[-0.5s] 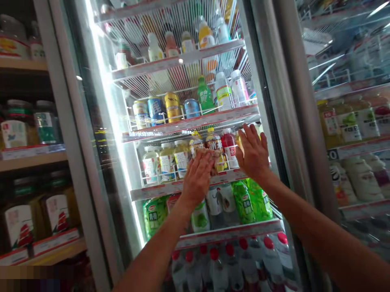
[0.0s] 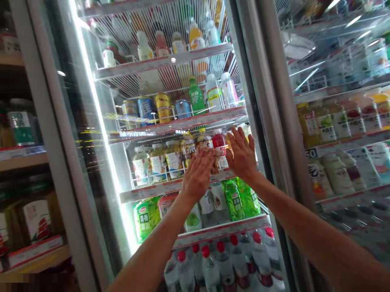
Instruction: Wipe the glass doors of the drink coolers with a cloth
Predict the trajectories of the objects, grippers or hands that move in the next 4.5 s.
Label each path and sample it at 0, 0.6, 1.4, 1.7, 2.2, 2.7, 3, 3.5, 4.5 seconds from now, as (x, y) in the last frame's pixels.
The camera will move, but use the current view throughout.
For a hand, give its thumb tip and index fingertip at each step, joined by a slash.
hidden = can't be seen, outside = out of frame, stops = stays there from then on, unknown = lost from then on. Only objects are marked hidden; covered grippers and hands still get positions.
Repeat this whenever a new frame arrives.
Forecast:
crumpled beige cloth: (208, 155) (215, 151) (250, 160) (218, 153) (209, 188) (190, 196) (142, 199) (141, 205) (201, 227)
left hand: (200, 168)/(208, 153) (219, 165)/(226, 150) (243, 168)/(253, 155) (222, 170)/(230, 155) (198, 197)/(204, 183) (187, 212)/(191, 198) (158, 207)/(148, 194) (153, 217)/(144, 204) (190, 239)/(197, 227)
right hand: (228, 150)/(227, 133) (259, 157)/(262, 136) (269, 169)/(272, 148) (258, 171)/(260, 151) (227, 183)/(224, 166) (226, 185)/(222, 170) (226, 186)/(221, 172) (224, 188)/(221, 173) (225, 189)/(220, 175)

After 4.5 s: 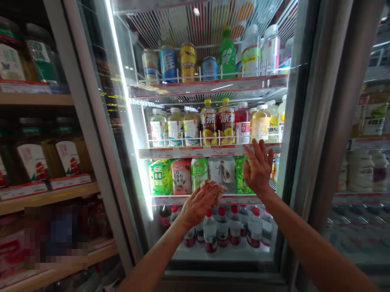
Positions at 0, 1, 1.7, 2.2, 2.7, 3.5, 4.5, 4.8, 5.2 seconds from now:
crumpled beige cloth: (213, 190) (196, 169) (283, 183) (283, 188) (261, 187) (253, 184) (196, 167) (158, 194) (129, 200)
left hand: (202, 198)/(211, 189) (190, 201)/(177, 184) (187, 205)/(184, 191) (185, 209)/(175, 194) (182, 211)/(176, 195) (176, 212)/(171, 195) (150, 213)/(146, 198) (135, 217)/(128, 202) (117, 224)/(108, 208)
right hand: (245, 161)/(245, 145) (193, 185)/(188, 173) (259, 194)/(262, 183) (259, 197)/(264, 185) (246, 197)/(248, 186) (241, 195)/(240, 183) (191, 189)/(184, 178) (159, 207)/(151, 202) (134, 212)/(126, 207)

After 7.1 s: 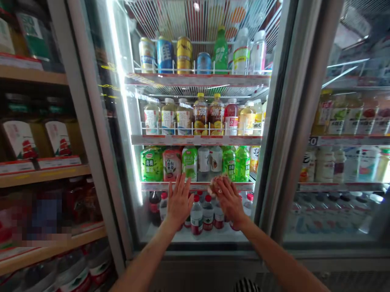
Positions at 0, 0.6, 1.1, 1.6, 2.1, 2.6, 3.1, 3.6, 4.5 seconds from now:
crumpled beige cloth: (218, 186) (246, 174) (268, 145) (260, 134) (221, 140) (200, 143) (164, 146) (129, 128) (125, 74)
left hand: (192, 192)/(191, 177) (192, 190)/(191, 174) (194, 177)/(193, 161) (186, 169)/(184, 152) (179, 166)/(177, 150) (165, 163)/(160, 147) (146, 161)/(142, 146) (108, 160)/(96, 145) (97, 120)/(85, 102)
right hand: (220, 191)/(214, 183) (242, 184)/(240, 174) (257, 160)/(261, 147) (246, 148)/(250, 135) (220, 149)/(219, 137) (205, 149)/(200, 137) (170, 151)/(161, 144) (133, 143)/(123, 135) (128, 96)/(118, 87)

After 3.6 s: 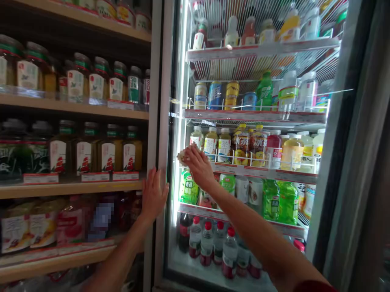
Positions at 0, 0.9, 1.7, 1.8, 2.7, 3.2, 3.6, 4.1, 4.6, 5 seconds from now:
crumpled beige cloth: (186, 157) (193, 116) (253, 112) (246, 129) (294, 146) (349, 129) (323, 102) (315, 81) (249, 83) (224, 81)
left hand: (167, 184)/(161, 169) (169, 152)/(164, 138) (211, 147)/(208, 133) (217, 148)/(214, 134) (231, 149)/(230, 134) (231, 147)/(229, 133) (227, 134)/(226, 122) (206, 120)/(201, 108) (193, 121)/(189, 108) (177, 115)/(171, 101)
right hand: (188, 170)/(181, 163) (192, 133)/(186, 125) (246, 131)/(240, 119) (247, 141)/(240, 132) (301, 153)/(294, 141) (334, 143)/(338, 126) (305, 116)/(306, 101) (292, 97)/(298, 78) (245, 96)/(243, 80) (218, 94)/(215, 81)

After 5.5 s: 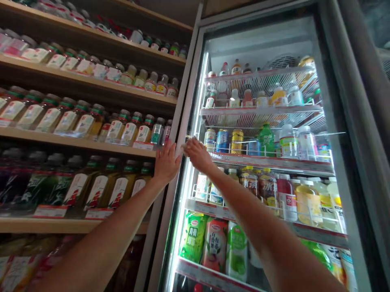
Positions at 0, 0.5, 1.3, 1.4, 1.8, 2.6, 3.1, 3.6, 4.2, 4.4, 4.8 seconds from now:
crumpled beige cloth: (190, 146) (207, 165) (270, 172) (283, 168) (301, 184) (314, 208) (294, 193) (259, 202) (225, 221) (216, 207) (190, 215)
left hand: (179, 156)/(176, 144) (191, 161)/(187, 149) (245, 175)/(242, 160) (251, 178)/(248, 162) (271, 192)/(268, 174) (281, 227)/(282, 207) (255, 231)/(254, 211) (233, 234)/(233, 214) (201, 239)/(201, 220) (190, 241)/(190, 220) (173, 245)/(172, 224)
right hand: (193, 153)/(186, 147) (215, 169)/(206, 162) (278, 178)/(268, 167) (288, 177)/(278, 165) (309, 195)/(297, 182) (321, 226)/(311, 210) (292, 216)/(283, 201) (264, 221)/(254, 209) (230, 236)/(221, 227) (219, 227)/(211, 217) (193, 233)/(185, 225)

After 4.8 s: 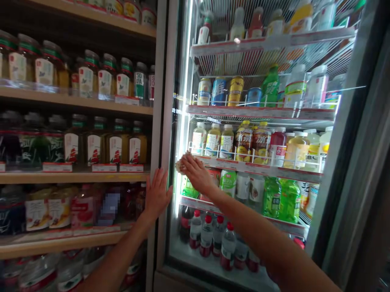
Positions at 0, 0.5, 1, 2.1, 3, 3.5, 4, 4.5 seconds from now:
crumpled beige cloth: (185, 164) (204, 185) (241, 193) (314, 217) (254, 235) (235, 209) (219, 207) (193, 210)
left hand: (171, 186)/(169, 171) (184, 191)/(182, 176) (223, 203)/(222, 185) (274, 238)/(277, 219) (237, 244)/(239, 225) (217, 235)/(217, 217) (201, 223)/(200, 206) (178, 217)/(176, 201)
right hand: (188, 177)/(180, 172) (208, 193)/(200, 188) (248, 201)/(238, 195) (312, 230)/(305, 216) (262, 240)/(251, 232) (239, 228)/(231, 219) (223, 222)/(216, 213) (193, 216)/(187, 210)

